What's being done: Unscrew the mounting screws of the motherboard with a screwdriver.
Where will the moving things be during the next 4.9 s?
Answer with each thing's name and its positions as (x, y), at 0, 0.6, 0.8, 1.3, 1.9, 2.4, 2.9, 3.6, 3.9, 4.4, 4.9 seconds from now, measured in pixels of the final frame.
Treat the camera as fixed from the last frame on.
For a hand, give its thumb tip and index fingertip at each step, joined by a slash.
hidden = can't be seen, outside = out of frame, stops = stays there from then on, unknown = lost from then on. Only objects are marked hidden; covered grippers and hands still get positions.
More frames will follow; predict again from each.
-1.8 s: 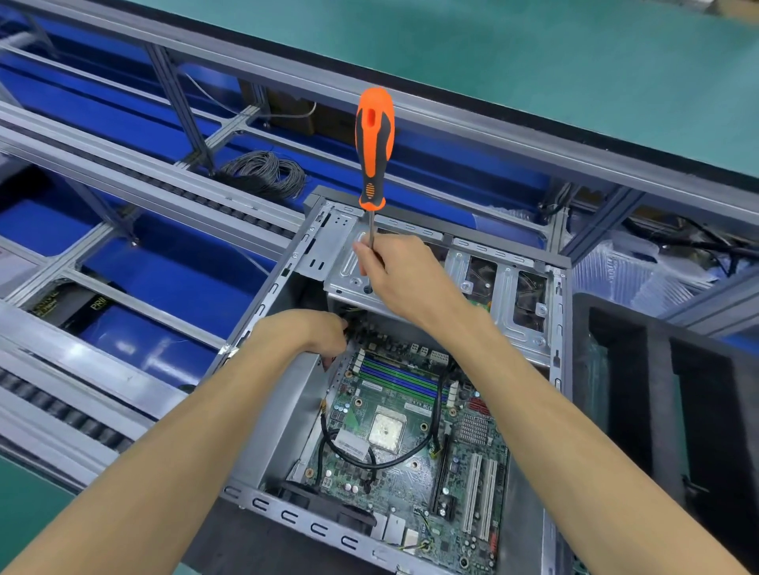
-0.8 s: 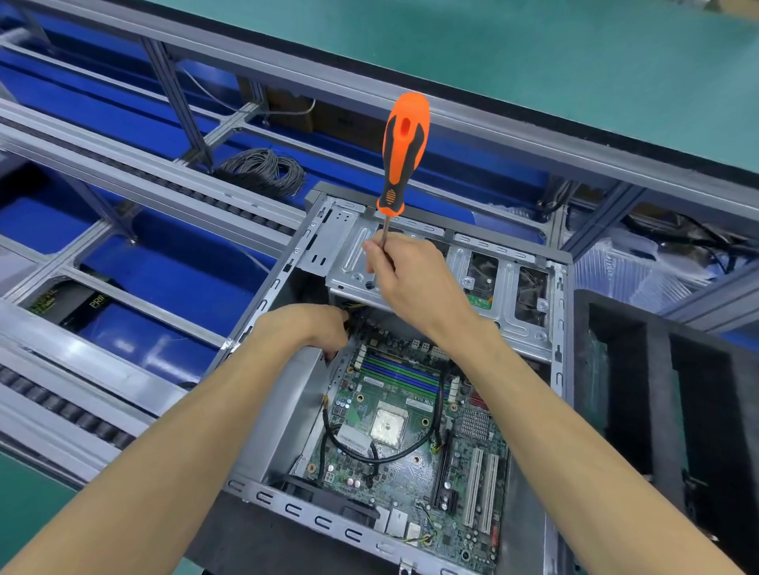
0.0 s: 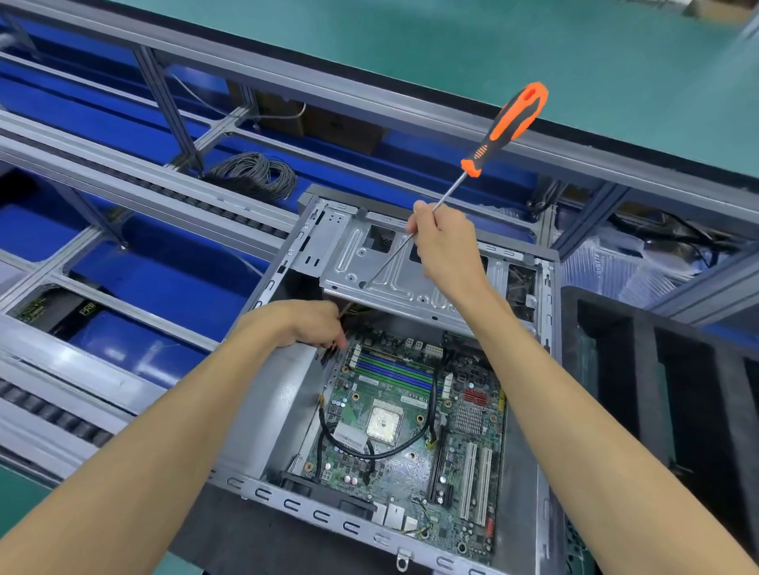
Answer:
long screwdriver with orange and black handle: (476, 161) (585, 117) (615, 148) outside (752, 321) (601, 266) (595, 266) (585, 257) (560, 225) (565, 230) (579, 308)
left hand: (329, 337)/(339, 345) (379, 328)/(387, 355) (394, 346)/(416, 363) (616, 426)/(612, 435) (549, 376)/(585, 411) (400, 378)/(411, 348) (405, 352)/(415, 351) (407, 354)/(412, 353) (413, 368)/(413, 358) (412, 356)/(412, 355) (440, 355)/(451, 362)
right hand: (421, 202)/(407, 235) (523, 162)/(514, 195) (558, 197)/(561, 229) (721, 376)/outside (698, 366)/(742, 411) (555, 312)/(553, 350) (562, 308)/(547, 350) (556, 296)/(541, 342) (531, 261)/(531, 315) (534, 267)/(507, 327) (506, 334)/(496, 369)

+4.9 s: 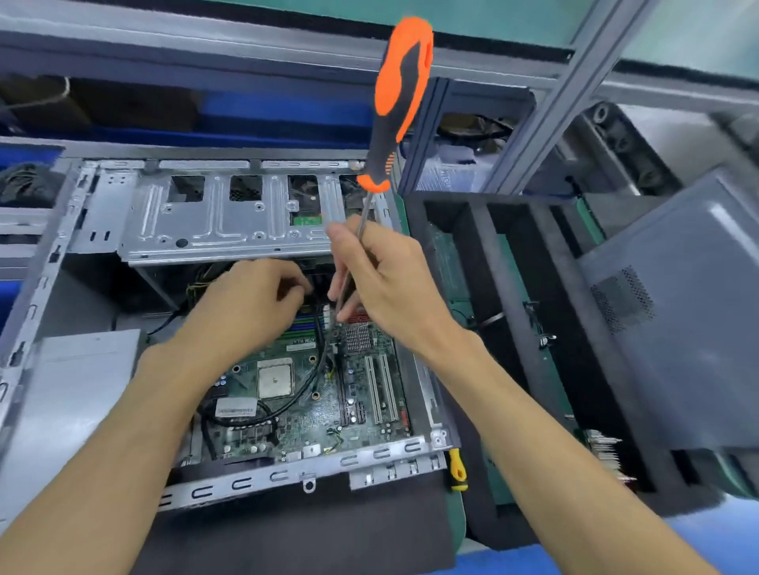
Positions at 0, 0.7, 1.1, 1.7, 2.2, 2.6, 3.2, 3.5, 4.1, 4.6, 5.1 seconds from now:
long screwdriver with orange and black handle: (377, 171) (459, 229) (422, 256) (397, 270) (395, 277) (394, 279) (391, 295) (388, 310) (408, 315) (404, 329) (397, 324)
left hand: (298, 287)/(313, 290) (303, 420)/(348, 450) (291, 418)/(317, 458) (298, 419)/(316, 456) (300, 420)/(316, 455) (301, 421)/(317, 456) (306, 352)/(338, 383) (367, 182)/(422, 179) (463, 237)/(481, 244) (418, 281)/(461, 229) (461, 308)/(500, 237)
right hand: (328, 226)/(326, 260) (408, 272)/(407, 315) (377, 295)/(383, 337) (357, 314)/(371, 349) (356, 318)/(370, 353) (354, 318)/(365, 357) (349, 344)/(362, 388) (348, 353)/(364, 398) (354, 335)/(391, 314) (354, 350)/(341, 328) (337, 357)/(356, 414)

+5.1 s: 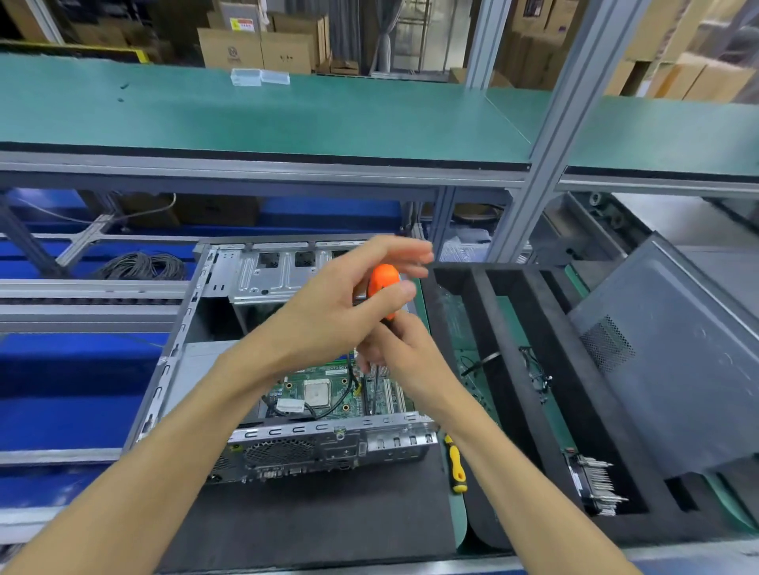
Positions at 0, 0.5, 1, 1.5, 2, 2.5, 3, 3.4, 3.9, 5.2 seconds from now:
long screwdriver with orange and black handle: (383, 301) (362, 320) (394, 352) (364, 339) (402, 350) (393, 331) (389, 331) (379, 324) (380, 328) (457, 185)
left hand: (406, 288)/(425, 262) (392, 256)/(370, 260) (376, 305)/(421, 286) (409, 304)/(401, 279) (385, 316)/(405, 300) (390, 318)/(411, 255) (401, 314)/(403, 256) (412, 306)/(394, 286) (408, 303)/(367, 273) (345, 346)/(329, 365)
right hand: (357, 323)/(365, 347) (343, 350)/(365, 353) (370, 377)/(370, 364) (353, 376)/(394, 391) (367, 389)/(385, 393) (370, 385)/(406, 395) (369, 382)/(408, 396) (361, 383)/(400, 397) (365, 382)/(375, 382) (408, 242)/(392, 268)

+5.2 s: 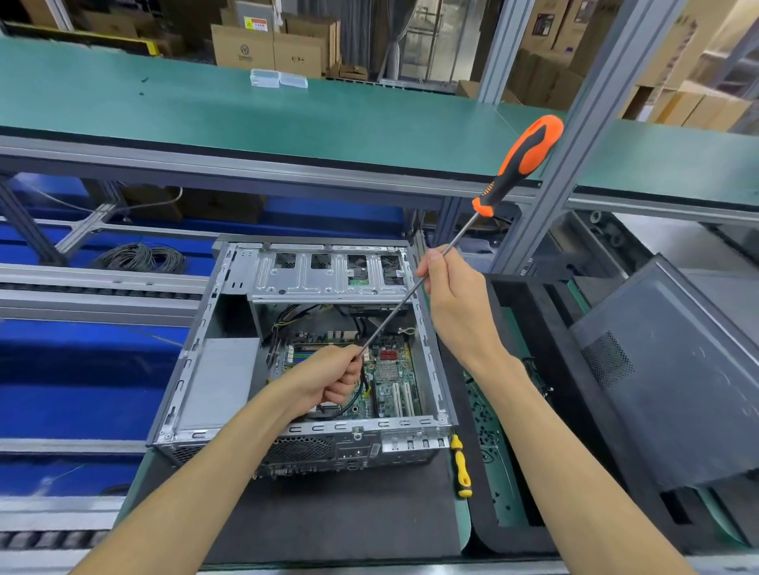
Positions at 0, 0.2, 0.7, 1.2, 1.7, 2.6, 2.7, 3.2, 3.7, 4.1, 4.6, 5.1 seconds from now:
long screwdriver with orange and black handle: (487, 202) (500, 194) (546, 251) (572, 279) (550, 234) (465, 290) (468, 290) (464, 294) (453, 313) (450, 319) (459, 327) (445, 335)
left hand: (361, 349)/(347, 367) (359, 344)/(351, 356) (475, 351)/(491, 360) (515, 354)/(511, 357) (478, 315)/(493, 327) (388, 377)/(388, 385) (377, 378)/(385, 386) (365, 402)/(371, 410) (371, 405)/(373, 412) (373, 405)/(375, 412) (388, 374)/(392, 384) (456, 270)/(486, 258)
right hand: (435, 253)/(420, 277) (456, 252)/(444, 283) (536, 299)/(543, 334) (565, 323)/(573, 356) (532, 285)/(528, 312) (424, 317)/(423, 326) (428, 311)/(428, 324) (435, 315)/(433, 335) (425, 333)/(424, 349) (422, 340)/(422, 351) (431, 348)/(422, 368) (426, 369)/(417, 388)

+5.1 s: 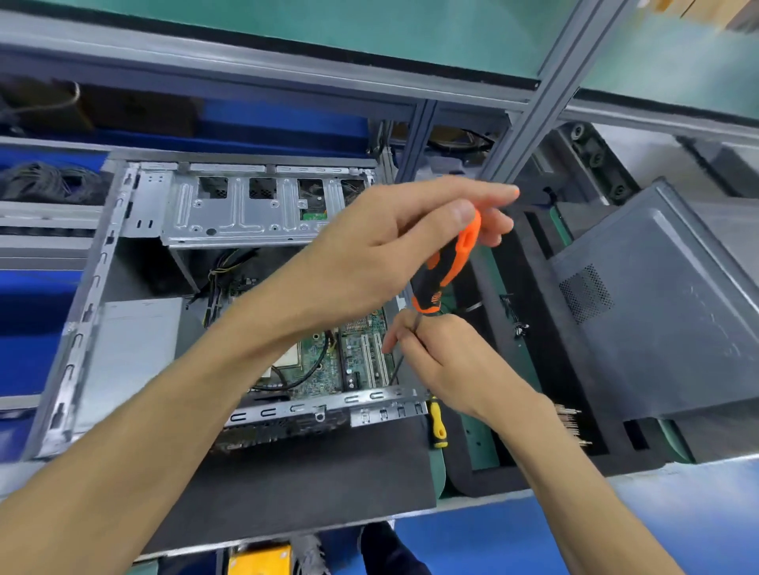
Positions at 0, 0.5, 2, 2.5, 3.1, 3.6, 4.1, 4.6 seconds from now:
long screwdriver with orange and black handle: (429, 295) (451, 279) (434, 278) (438, 280) (438, 291) (449, 291) (427, 293) (429, 302)
left hand: (452, 207)/(495, 189) (486, 228)/(497, 227) (483, 268)/(447, 228) (479, 276)/(457, 238) (485, 273)/(457, 234) (474, 267)/(514, 212) (446, 265)/(498, 204) (497, 282)/(495, 209)
right hand: (402, 333)/(391, 355) (417, 285)/(430, 263) (397, 308)/(412, 286) (406, 305)/(417, 288) (394, 309)/(416, 283) (413, 304)/(404, 283) (422, 312)/(413, 298) (397, 338)/(431, 362)

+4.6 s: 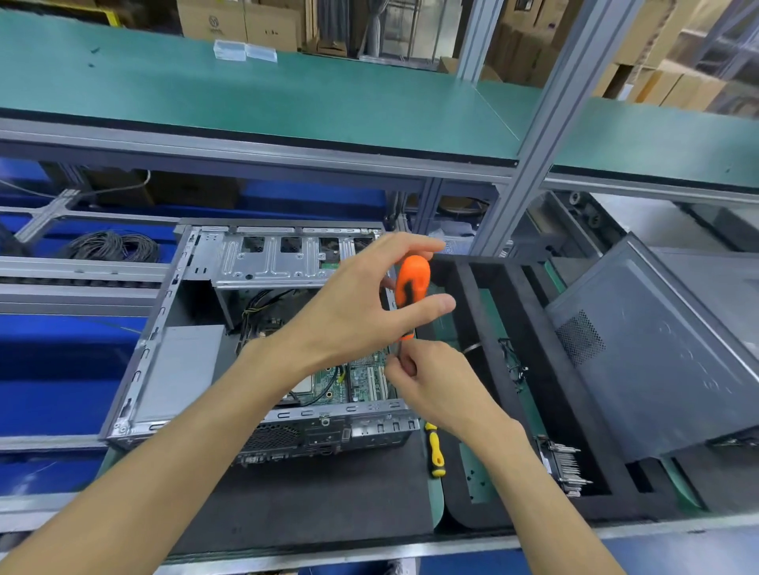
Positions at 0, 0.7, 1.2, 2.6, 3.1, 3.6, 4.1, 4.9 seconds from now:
long screwdriver with orange and black handle: (409, 320) (407, 319) (404, 313) (492, 229) (512, 235) (450, 277) (432, 312) (430, 319)
left hand: (448, 297)/(447, 249) (444, 294)/(456, 268) (412, 252)/(429, 238) (336, 321)/(319, 339) (340, 310)/(362, 314) (359, 351)/(370, 358) (335, 389)/(351, 394) (330, 396)/(348, 398)
right hand: (390, 356)/(416, 373) (377, 350)/(416, 371) (378, 336)/(389, 369) (437, 236)/(421, 273) (460, 249)/(448, 284) (414, 294)/(417, 330) (401, 311)/(401, 361) (399, 310)/(407, 365)

